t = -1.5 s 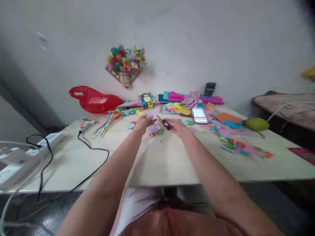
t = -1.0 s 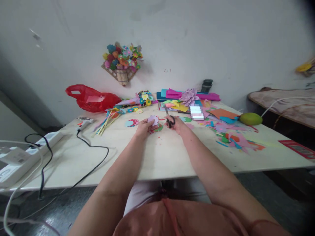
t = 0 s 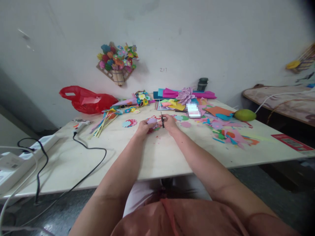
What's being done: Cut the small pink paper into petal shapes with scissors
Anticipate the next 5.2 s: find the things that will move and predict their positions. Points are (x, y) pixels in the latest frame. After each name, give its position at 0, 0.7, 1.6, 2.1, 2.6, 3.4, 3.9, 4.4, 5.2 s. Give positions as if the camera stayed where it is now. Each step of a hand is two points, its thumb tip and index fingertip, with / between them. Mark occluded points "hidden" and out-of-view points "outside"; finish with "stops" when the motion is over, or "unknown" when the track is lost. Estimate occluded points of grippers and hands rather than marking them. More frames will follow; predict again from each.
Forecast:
left hand: (158, 124)/(156, 122) (154, 120)/(152, 120) (152, 120)/(151, 119) (152, 120)/(151, 119) (151, 120)/(151, 119) (151, 118)/(150, 119) (153, 120)/(151, 119) stops
right hand: (156, 120)/(159, 117) (156, 124)/(159, 127) stops

